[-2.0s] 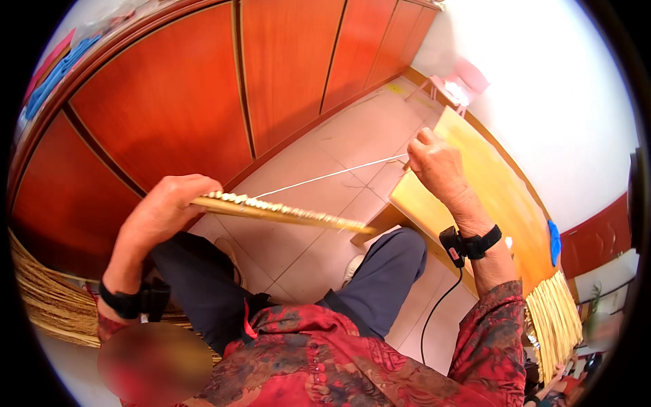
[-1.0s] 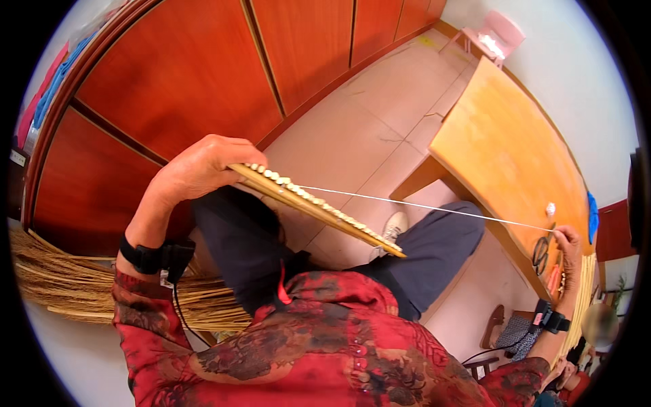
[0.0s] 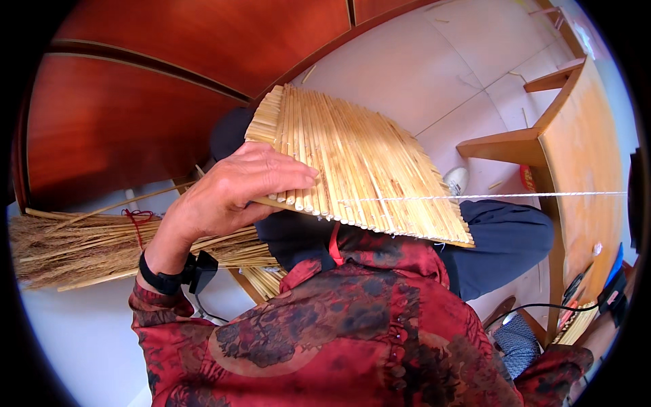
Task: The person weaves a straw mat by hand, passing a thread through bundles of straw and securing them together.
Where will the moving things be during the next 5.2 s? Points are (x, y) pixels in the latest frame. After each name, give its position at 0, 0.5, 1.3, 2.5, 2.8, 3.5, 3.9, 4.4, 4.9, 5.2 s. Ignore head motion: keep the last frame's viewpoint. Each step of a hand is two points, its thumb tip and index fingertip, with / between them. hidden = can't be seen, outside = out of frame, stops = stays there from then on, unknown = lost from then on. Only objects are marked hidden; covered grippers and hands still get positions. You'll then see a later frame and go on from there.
woven straw mat: (356, 163) (359, 163) (332, 144) (314, 144) (313, 145) (308, 145) (352, 168) (329, 148) (320, 142) (324, 147)
needle with white thread: hidden hidden (352, 149) (342, 149) (340, 149) (338, 125) (340, 126) (350, 85) (344, 89) (338, 105)
left hand: (273, 206)/(304, 186) (276, 195)/(295, 183) (264, 201)/(304, 182) (276, 196)/(299, 180) (276, 195)/(299, 179) (274, 191)/(295, 175) (284, 143)/(301, 122) (297, 107)/(329, 89) (288, 111)/(303, 98) (281, 119)/(287, 109)

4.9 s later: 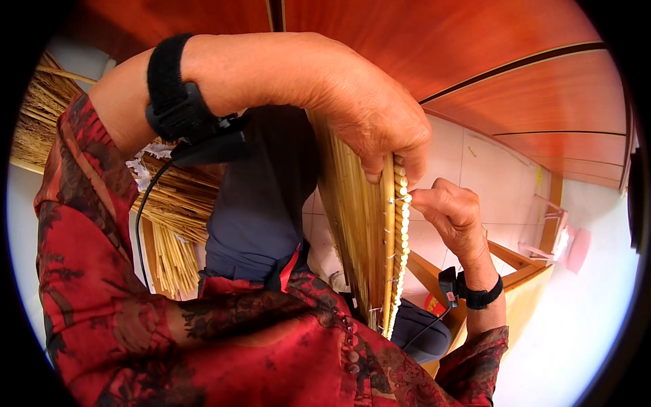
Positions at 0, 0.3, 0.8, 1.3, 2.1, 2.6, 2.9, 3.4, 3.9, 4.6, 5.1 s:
woven straw mat: (371, 229) (373, 238) (367, 237) (376, 239) (371, 248) (382, 250) (386, 249) (375, 253) (373, 251) (362, 224) (399, 297)
needle with white thread: (410, 194) (397, 203) (385, 202) (401, 192) (392, 198) (397, 197) (398, 196) (392, 200) (387, 200) (429, 192) (413, 282)
left hand: (371, 181)/(387, 181) (361, 182)/(370, 177) (350, 187)/(359, 183) (361, 187)/(375, 180) (360, 191)/(359, 173) (366, 188)/(364, 167) (373, 188)/(367, 168) (354, 193)/(353, 173) (337, 186)/(353, 179) (319, 154)/(330, 159) (400, 226)/(414, 233)
right hand: (414, 206)/(409, 195) (408, 212)/(402, 200) (399, 209)/(394, 204) (419, 202)/(410, 196) (414, 203)/(400, 195) (418, 200)/(407, 194) (419, 200)/(408, 193) (422, 206)/(411, 197) (420, 211)/(425, 208) (516, 172)/(507, 168) (381, 319)/(381, 315)

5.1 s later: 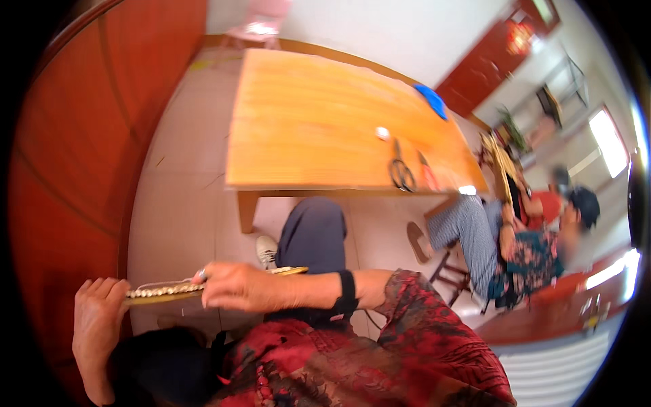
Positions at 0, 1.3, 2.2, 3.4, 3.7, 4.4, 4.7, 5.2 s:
woven straw mat: (188, 289) (160, 303) (143, 311) (147, 281) (165, 290) (187, 284) (183, 293) (155, 304)
needle with white thread: (168, 283) (189, 326) (175, 339) (198, 278) (213, 268) (226, 194) (180, 251) (165, 291)
left hand: (127, 304)/(125, 298) (32, 279)/(44, 244) (57, 295)/(71, 276) (50, 246)/(70, 237) (57, 250)/(75, 239) (81, 253)/(110, 253) (89, 275)/(116, 274) (111, 330)/(127, 315)
right hand: (211, 301)/(211, 300) (199, 321)/(200, 318) (186, 332)/(189, 325) (215, 292)/(214, 291) (229, 250)/(227, 258) (345, 65)/(330, 57) (188, 186)/(184, 190) (173, 302)/(173, 306)

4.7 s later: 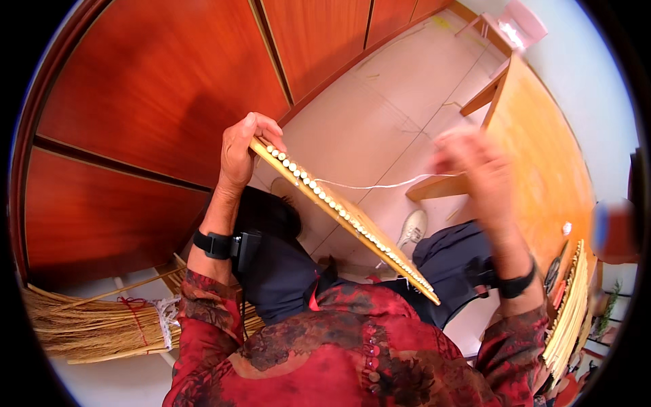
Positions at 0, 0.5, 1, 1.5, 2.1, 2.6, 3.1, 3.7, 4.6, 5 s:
woven straw mat: (341, 214) (304, 201) (302, 200) (304, 196) (304, 189) (310, 197) (306, 188) (303, 199) (300, 190) (321, 221)
needle with white thread: (392, 184) (320, 194) (308, 215) (309, 213) (297, 211) (307, 205) (297, 236) (301, 207) (291, 213) (281, 197)
left hand: (244, 114)/(277, 135) (225, 188)/(254, 183) (262, 230)/(275, 209) (272, 222)/(278, 211) (272, 215)/(277, 206) stops
right hand: (461, 141)/(448, 137) (322, 212)/(314, 214) (321, 209)/(314, 212) (323, 202)/(318, 205) (316, 216)/(309, 210) (328, 199)/(319, 194) (314, 230)/(312, 223) (315, 200)/(312, 197) (310, 210)/(299, 210) (308, 205)/(307, 204)

